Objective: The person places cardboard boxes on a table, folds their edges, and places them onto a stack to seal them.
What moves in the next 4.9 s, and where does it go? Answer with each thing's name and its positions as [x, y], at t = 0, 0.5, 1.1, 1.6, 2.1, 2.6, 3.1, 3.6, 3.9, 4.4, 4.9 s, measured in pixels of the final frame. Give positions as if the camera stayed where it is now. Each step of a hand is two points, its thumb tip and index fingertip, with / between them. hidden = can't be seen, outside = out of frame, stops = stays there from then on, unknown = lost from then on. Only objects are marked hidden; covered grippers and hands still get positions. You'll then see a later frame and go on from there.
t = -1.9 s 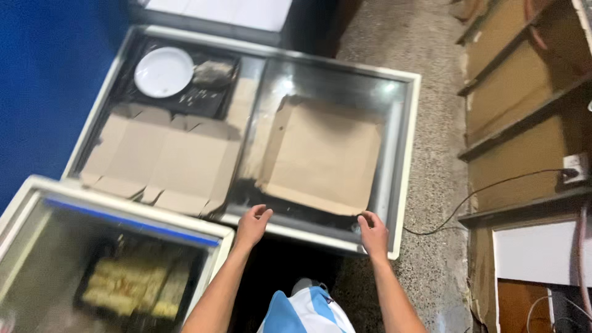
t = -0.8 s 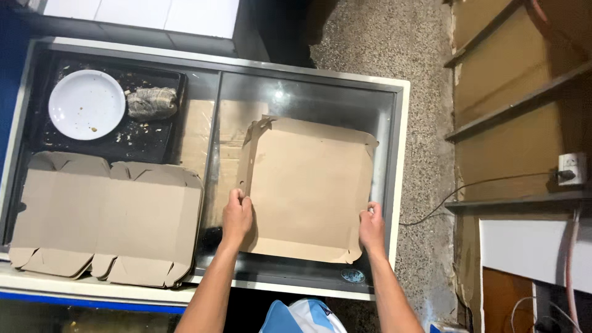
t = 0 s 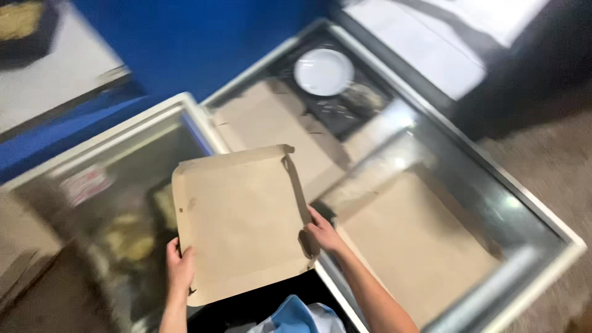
brown cardboard pizza box tray: [242, 224] [140, 255] [132, 255] [129, 257] [123, 261] [124, 259] [122, 259] [131, 247] [142, 231] [153, 220] [143, 227]
left hand: [191, 247]/[183, 237] [117, 295]/[90, 285] [198, 278]/[197, 283] [193, 276]/[193, 287] [182, 273]/[188, 276] [185, 285]/[189, 287] [183, 292]/[184, 287] [130, 327]/[134, 315] [160, 302]/[159, 302] [166, 292]/[164, 286] [173, 279]/[167, 292]
right hand: [306, 227]/[300, 204] [210, 237]/[203, 220] [218, 255]/[206, 243] [212, 275]/[210, 272] [204, 279]/[207, 277] [203, 280]/[206, 279] [204, 283]/[202, 273] [214, 251]/[212, 248] [195, 269]/[181, 258] [189, 283]/[190, 280] [190, 284]/[189, 282]

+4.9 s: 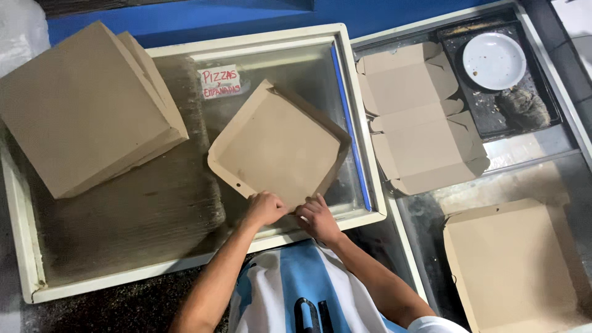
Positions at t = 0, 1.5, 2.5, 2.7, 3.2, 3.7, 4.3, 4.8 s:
brown cardboard pizza box tray: [279, 148] [281, 143] [292, 141] [296, 146] [296, 147] [283, 146] [280, 142] [277, 140]
left hand: [284, 206]/[278, 216] [284, 204]/[282, 195] [292, 212]/[291, 202] [265, 214]/[267, 200] [287, 209]/[281, 211] [291, 207]/[286, 215] [291, 198]/[288, 207] [287, 198]/[280, 203]
right hand: [296, 217]/[298, 215] [301, 211]/[305, 210] [299, 204]/[298, 198] [307, 202]/[307, 198] [300, 223]/[302, 211] [302, 218]/[306, 214] [296, 209]/[299, 210] [297, 207]/[300, 208]

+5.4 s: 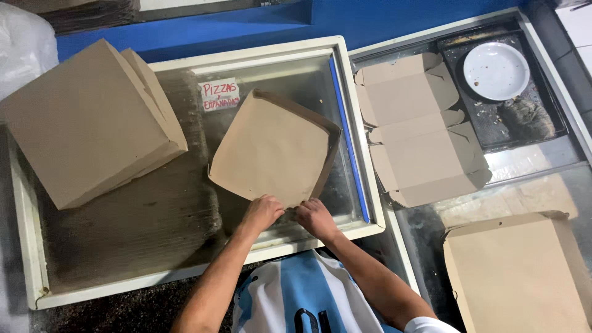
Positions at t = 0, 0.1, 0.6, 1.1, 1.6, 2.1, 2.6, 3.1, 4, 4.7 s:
brown cardboard pizza box tray: [275, 151] [275, 151] [274, 153] [265, 159] [274, 152] [276, 151] stops
left hand: [284, 209]/[276, 215] [283, 209]/[276, 214] [262, 206]/[265, 203] [292, 215]/[290, 205] [267, 217]/[266, 215] [281, 216]/[279, 216] [281, 208]/[278, 212] [278, 204]/[272, 212] [282, 209]/[288, 208] [287, 203]/[291, 191]
right hand: [296, 215]/[301, 214] [295, 217]/[299, 214] [307, 213]/[306, 204] [306, 203]/[303, 199] [305, 193]/[296, 186] [286, 219]/[291, 215] [290, 218]/[291, 213] [289, 217]/[291, 214] [286, 213]/[288, 208] [286, 213]/[289, 211]

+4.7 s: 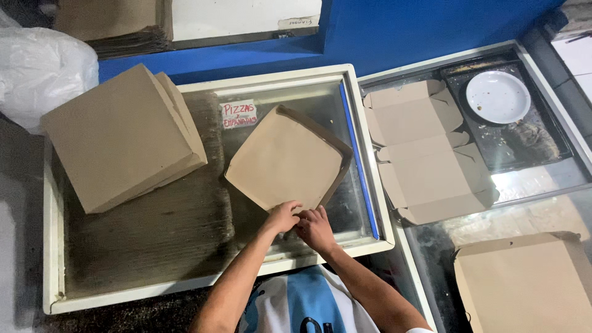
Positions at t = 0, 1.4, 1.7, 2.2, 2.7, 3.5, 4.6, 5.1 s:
brown cardboard pizza box tray: [288, 162] [288, 165] [288, 164] [287, 168] [291, 176] [286, 190] [156, 146] [156, 141]
left hand: [298, 216]/[302, 204] [298, 222]/[301, 226] [299, 217]/[297, 223] [276, 216]/[271, 215] [257, 217]/[248, 209] [256, 222]/[242, 223] [90, 214]/[81, 211] [32, 175]/[68, 174]
right hand: [296, 227]/[299, 225] [300, 232]/[302, 227] [301, 232]/[302, 227] [314, 221]/[321, 202] [332, 208]/[348, 187] [342, 210]/[340, 201] [195, 150]/[204, 143] [157, 123]/[173, 131]

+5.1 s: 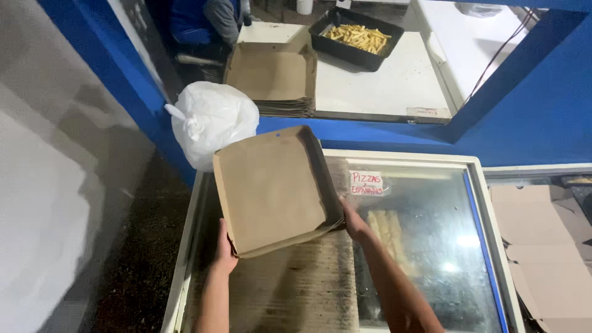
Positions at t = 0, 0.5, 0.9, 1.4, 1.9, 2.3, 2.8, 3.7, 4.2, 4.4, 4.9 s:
brown cardboard pizza box tray: [277, 191] [283, 187] [282, 184] [290, 190] stops
left hand: [224, 216]/[236, 217] [221, 196]/[232, 204] [214, 195]/[231, 198] [208, 266]/[227, 260] outside outside outside outside outside outside outside
right hand: [336, 189]/[330, 194] [345, 208]/[337, 198] [347, 210]/[338, 198] [382, 280]/[360, 277] outside outside outside outside outside outside outside

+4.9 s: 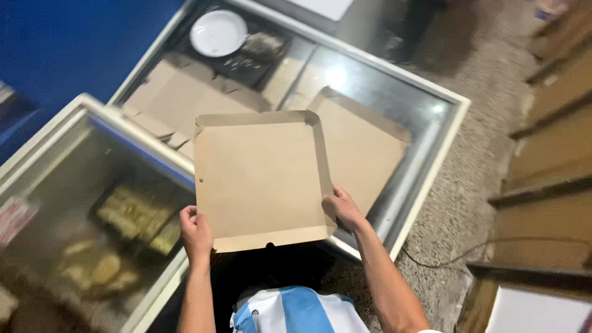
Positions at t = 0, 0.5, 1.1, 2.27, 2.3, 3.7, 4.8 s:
brown cardboard pizza box tray: [264, 180] [181, 233] [135, 238] [123, 246] [123, 245] [127, 241] [145, 215]
left hand: [199, 214]/[196, 210] [119, 300]/[103, 298] [147, 278]/[150, 276] [162, 265]/[162, 269] [163, 265]/[162, 270] [157, 258]/[146, 260] [110, 302]/[111, 300]
right hand: [320, 196]/[319, 184] [212, 228]/[203, 216] [143, 245]/[147, 218] [154, 254]/[152, 238] [154, 254]/[153, 238] [166, 239]/[163, 234] [166, 222]/[165, 222]

